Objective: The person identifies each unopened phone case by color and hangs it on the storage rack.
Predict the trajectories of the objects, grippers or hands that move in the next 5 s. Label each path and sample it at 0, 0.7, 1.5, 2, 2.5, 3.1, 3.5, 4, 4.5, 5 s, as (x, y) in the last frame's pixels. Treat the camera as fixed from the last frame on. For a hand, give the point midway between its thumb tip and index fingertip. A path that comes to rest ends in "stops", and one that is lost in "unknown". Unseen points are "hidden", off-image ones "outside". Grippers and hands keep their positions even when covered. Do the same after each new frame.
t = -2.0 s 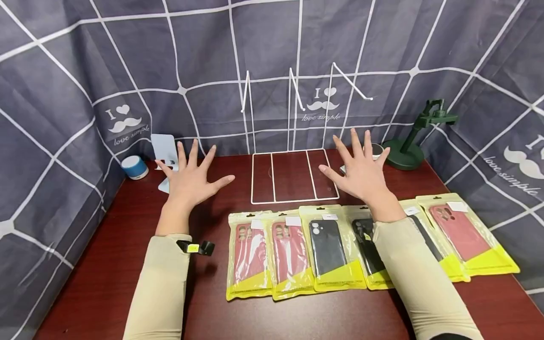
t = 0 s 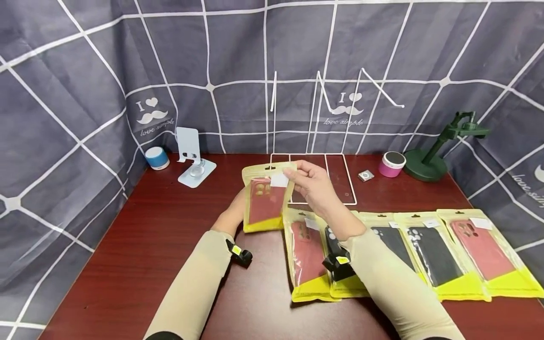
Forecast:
pink phone case in yellow pouch: (266, 199) (281, 152) (282, 146) (279, 139) (278, 124) (278, 120) (278, 115) stops
right hand: (287, 171) (291, 117) (289, 108) (288, 105) (290, 95) (291, 90) (291, 87) (299, 93) (310, 131) (306, 200)

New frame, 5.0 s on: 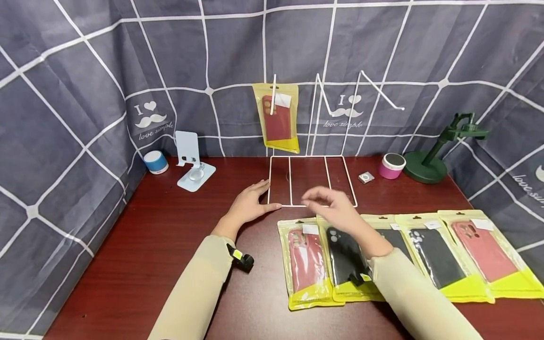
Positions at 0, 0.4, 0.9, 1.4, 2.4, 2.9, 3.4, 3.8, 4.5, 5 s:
pink phone case in yellow pouch: (307, 262) (307, 262) (306, 262) (303, 251) (293, 244) (297, 225) (303, 214) (297, 181) (280, 146) (284, 148)
right hand: (307, 202) (309, 222) (314, 222) (315, 210) (309, 215) (317, 199) (322, 189) (309, 163) (292, 123) (294, 123)

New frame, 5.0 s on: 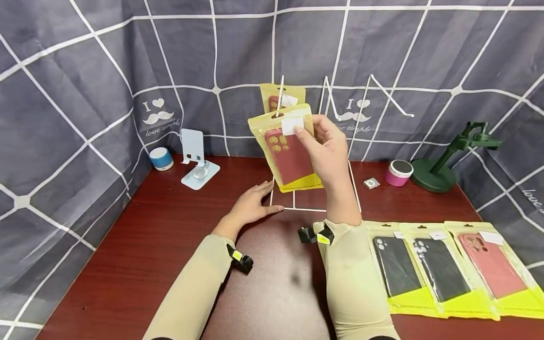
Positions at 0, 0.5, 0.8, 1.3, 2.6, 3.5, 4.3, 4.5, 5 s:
pink phone case in yellow pouch: (288, 151) (284, 150) (272, 144) (278, 137) (282, 125) stops
right hand: (299, 125) (297, 127) (284, 136) (283, 153) (297, 152) (292, 161) (276, 181) (274, 176) (267, 176)

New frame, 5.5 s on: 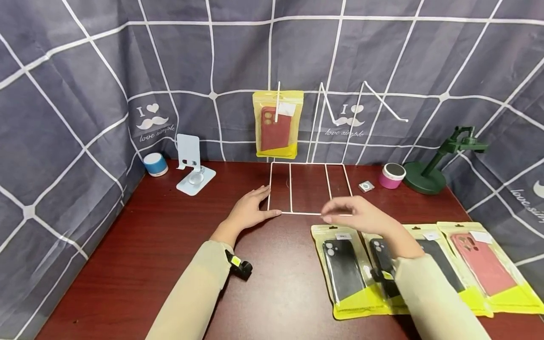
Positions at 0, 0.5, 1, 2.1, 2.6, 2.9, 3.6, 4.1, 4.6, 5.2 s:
black phone case in yellow pouch: (344, 269) (344, 269) (351, 268) (345, 268) (342, 263) (342, 263) (344, 214) (337, 169) (332, 154) (327, 133)
right hand: (327, 217) (342, 227) (344, 230) (346, 230) (344, 228) (346, 228) (357, 190) (351, 135) (347, 123) (342, 108)

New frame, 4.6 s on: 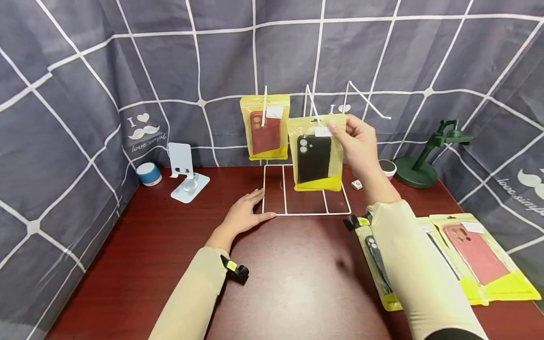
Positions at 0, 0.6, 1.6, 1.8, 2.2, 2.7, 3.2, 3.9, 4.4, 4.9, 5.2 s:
black phone case in yellow pouch: (316, 155) (312, 134) (315, 128) stops
right hand: (332, 123) (327, 109) (341, 125) (343, 127) (351, 132) (368, 169) (385, 224) (385, 227) (383, 228) (385, 226) (385, 222)

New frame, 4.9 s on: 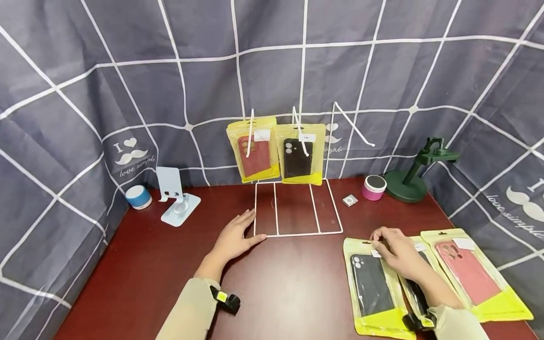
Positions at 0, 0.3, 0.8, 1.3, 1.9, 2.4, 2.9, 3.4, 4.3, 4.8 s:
black phone case in yellow pouch: (373, 285) (371, 285) (373, 283) (365, 276) (368, 271) (331, 226) (310, 199) (305, 191) (298, 168) (297, 163)
right hand: (376, 244) (375, 240) (377, 237) (376, 235) (380, 228) (353, 177) (331, 152) (323, 150) (310, 172) (312, 166)

